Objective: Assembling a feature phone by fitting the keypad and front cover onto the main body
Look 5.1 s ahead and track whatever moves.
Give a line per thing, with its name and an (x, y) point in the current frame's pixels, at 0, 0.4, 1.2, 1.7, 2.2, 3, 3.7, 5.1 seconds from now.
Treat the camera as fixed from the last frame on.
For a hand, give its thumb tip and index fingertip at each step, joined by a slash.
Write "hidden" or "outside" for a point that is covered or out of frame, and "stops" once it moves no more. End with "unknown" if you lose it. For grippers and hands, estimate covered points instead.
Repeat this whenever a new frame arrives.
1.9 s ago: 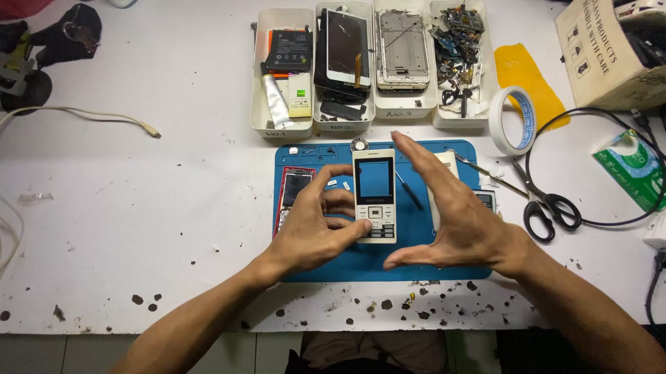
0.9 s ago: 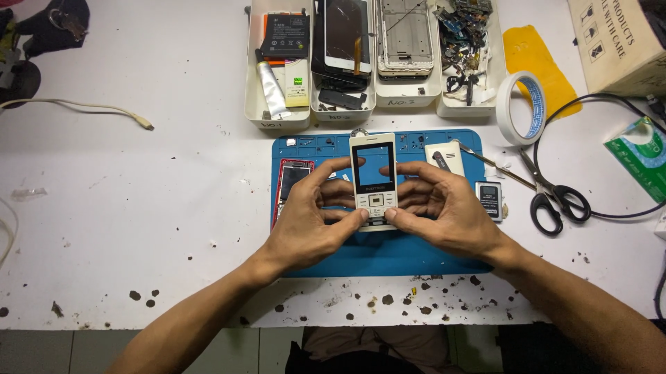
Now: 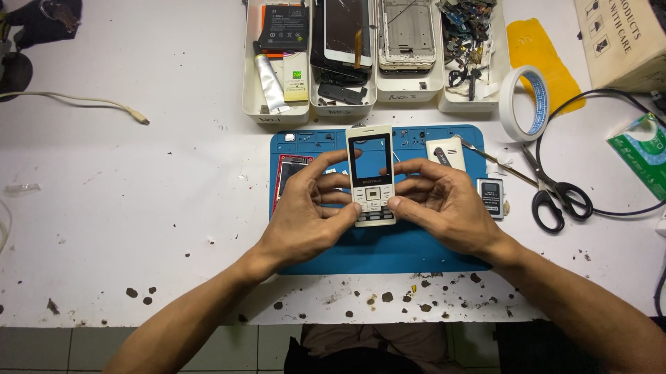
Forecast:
white phone front cover with keypad: (371, 176) (379, 176) (381, 175) (377, 176) (378, 172) (369, 176) (371, 177) (378, 190)
left hand: (355, 210)/(363, 151) (359, 217)/(361, 148) (367, 212)/(357, 160) (368, 209)/(356, 170) (362, 203)/(367, 174) (371, 208)/(368, 183) (372, 207)/(371, 180) (378, 218)/(379, 195)
right hand: (395, 203)/(387, 172) (383, 212)/(381, 174) (381, 211)/(380, 184) (379, 209)/(378, 179) (390, 205)/(384, 177) (392, 203)/(391, 160) (387, 207)/(386, 167) (396, 207)/(393, 151)

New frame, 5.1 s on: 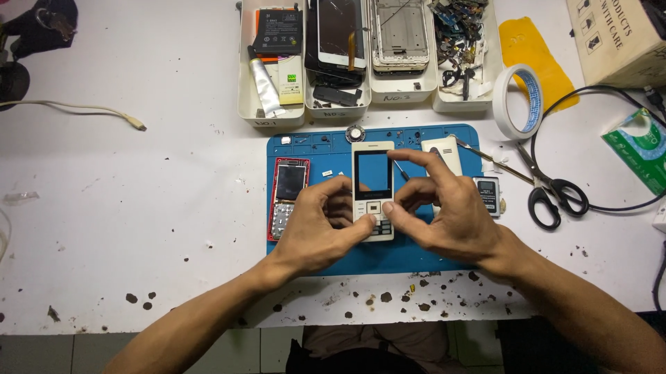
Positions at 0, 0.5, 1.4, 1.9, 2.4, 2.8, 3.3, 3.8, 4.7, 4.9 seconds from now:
white phone front cover with keypad: (374, 191) (371, 181) (374, 173) (377, 186) (377, 192) (376, 197) stops
black tweezers: (435, 154) (435, 154) (435, 154) (435, 154) (435, 154) (435, 154) (435, 154) (452, 182) (445, 206) (445, 212)
left hand: (374, 219)/(375, 196) (361, 213)/(364, 175) (344, 194)/(354, 154) (304, 137)/(303, 149) (304, 138)/(311, 138) (315, 156)/(321, 143) (365, 237)/(370, 220) (370, 245)/(371, 223) (372, 241)/(377, 218) (373, 240)/(372, 220)
right hand: (392, 207)/(388, 152) (385, 213)/(389, 152) (397, 199)/(385, 171) (399, 210)/(390, 174) (396, 216)/(392, 171) (396, 215)/(396, 192) (397, 237)/(389, 222) (445, 188)/(440, 164) (410, 226)/(410, 221) (411, 231)/(416, 224)

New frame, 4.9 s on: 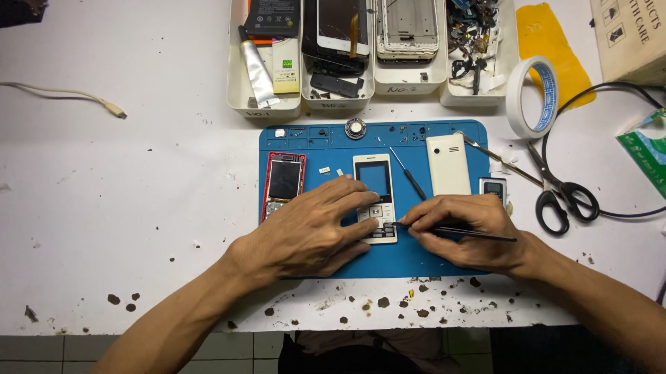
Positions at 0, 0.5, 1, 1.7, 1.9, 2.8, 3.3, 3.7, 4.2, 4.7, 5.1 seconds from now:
black tweezers: (458, 231) (454, 233) (457, 226) (456, 226) (456, 229) (464, 227) (503, 178) (508, 147) (502, 165) (378, 206) (354, 205)
left hand: (372, 245)/(371, 223) (372, 243)/(370, 225) (371, 242)/(376, 224) (370, 244)/(364, 229) (370, 247)/(376, 229) (362, 247)/(359, 232) (317, 163)/(308, 173) (265, 119)/(267, 97) (285, 128)/(283, 116) (277, 128)/(284, 117) (277, 128)/(288, 119)
right hand: (412, 235)/(418, 228) (410, 239)/(416, 230) (414, 234)/(417, 226) (414, 234)/(417, 226) (413, 235)/(417, 227) (419, 227)/(420, 219) (461, 193)/(452, 174) (490, 160)/(481, 130) (473, 172)/(477, 156) (377, 190)/(367, 178) (359, 194)/(348, 181)

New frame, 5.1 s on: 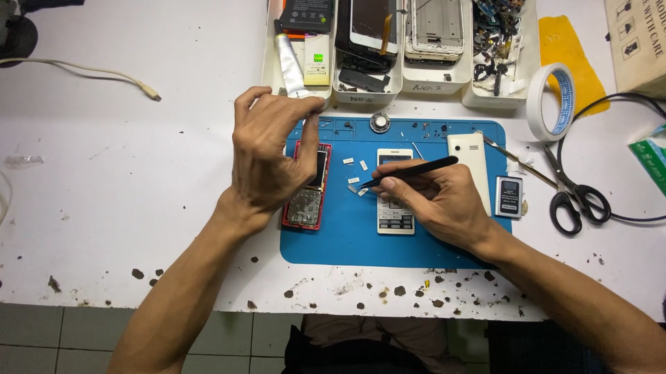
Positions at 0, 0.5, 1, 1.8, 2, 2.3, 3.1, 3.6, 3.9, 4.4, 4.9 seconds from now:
black tweezers: (410, 171) (405, 178) (396, 240) (423, 223) (416, 222) (413, 218) (426, 148) (445, 149) (443, 153) (459, 153) (479, 151)
small white keypad key: (370, 183) (370, 183) (370, 183) (370, 183) (370, 183) (370, 183) (372, 171) (394, 177) (400, 179) (399, 190) (400, 192)
small white keypad key: (353, 189) (353, 189) (350, 198) (352, 205) stops
left hand: (313, 115)/(325, 106) (313, 116)/(326, 108) (312, 116)/(325, 109) (314, 118)/(327, 109) (313, 117)/(327, 109) (315, 120)/(329, 111) (316, 120)/(330, 112) (339, 144)/(356, 132) (378, 186)/(392, 161) (365, 177)/(378, 160) (384, 196)/(406, 182)
right hand: (386, 182)/(376, 170) (385, 186)/(375, 175) (383, 224)/(366, 221) (408, 214)/(391, 205) (405, 212)/(389, 205) (403, 210)/(385, 200) (404, 158)/(397, 150) (433, 149)/(420, 149) (437, 150)/(419, 152) (432, 162)/(422, 160) (437, 162)/(424, 161)

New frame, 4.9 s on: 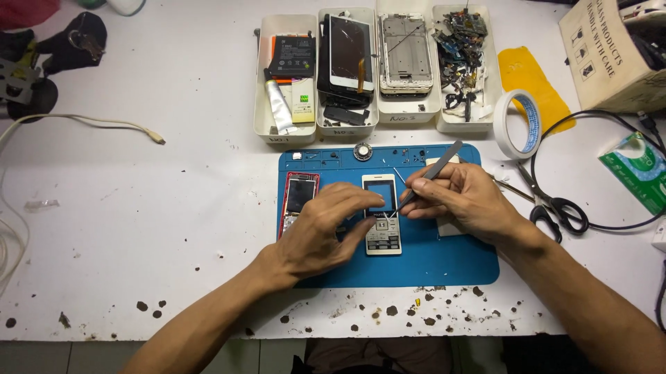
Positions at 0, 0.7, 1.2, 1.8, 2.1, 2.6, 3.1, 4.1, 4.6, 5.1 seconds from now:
black tweezers: (428, 177) (456, 155) (468, 178) (462, 193) (460, 179) stops
small white keypad key: (386, 215) (372, 206) (357, 193) (353, 208) (363, 213) (380, 224) (381, 221) (391, 213) (409, 222) hidden
left hand: (368, 219)/(386, 205) (365, 205)/(380, 200) (354, 196)/(357, 194) (351, 207)/(354, 204) (363, 215)/(356, 199) (376, 226)/(375, 216) (377, 222)/(375, 210) (373, 217)/(376, 213) (360, 252)/(374, 228) (368, 247)/(378, 237)
right hand: (416, 185)/(404, 185) (435, 162)/(425, 160) (452, 191)/(456, 178) (448, 208)/(453, 171) (427, 216)/(428, 184) (390, 230)/(375, 227) (391, 225)/(380, 220) (401, 212)/(395, 211) (421, 220)/(413, 217) (413, 245)/(413, 247)

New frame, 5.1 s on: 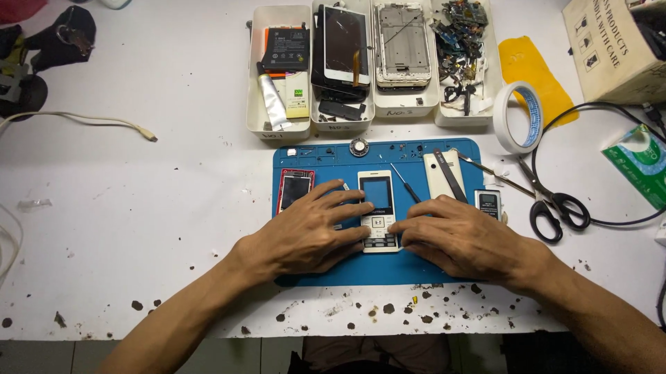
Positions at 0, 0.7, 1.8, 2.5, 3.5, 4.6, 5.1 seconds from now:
small white keypad key: hidden hidden (411, 211) (392, 235) (389, 235) (391, 235) hidden
left hand: (364, 245)/(374, 235) (367, 252)/(367, 235) (273, 141)/(274, 167) (317, 174)/(317, 165) (366, 254)/(374, 238) (362, 256)/(384, 242) (361, 256)/(383, 241)
right hand: (410, 243)/(410, 245) (406, 240)/(405, 241) (421, 209)/(417, 206) (399, 230)/(396, 230) (395, 236)/(393, 235) (406, 234)/(402, 231) (397, 252)/(395, 241)

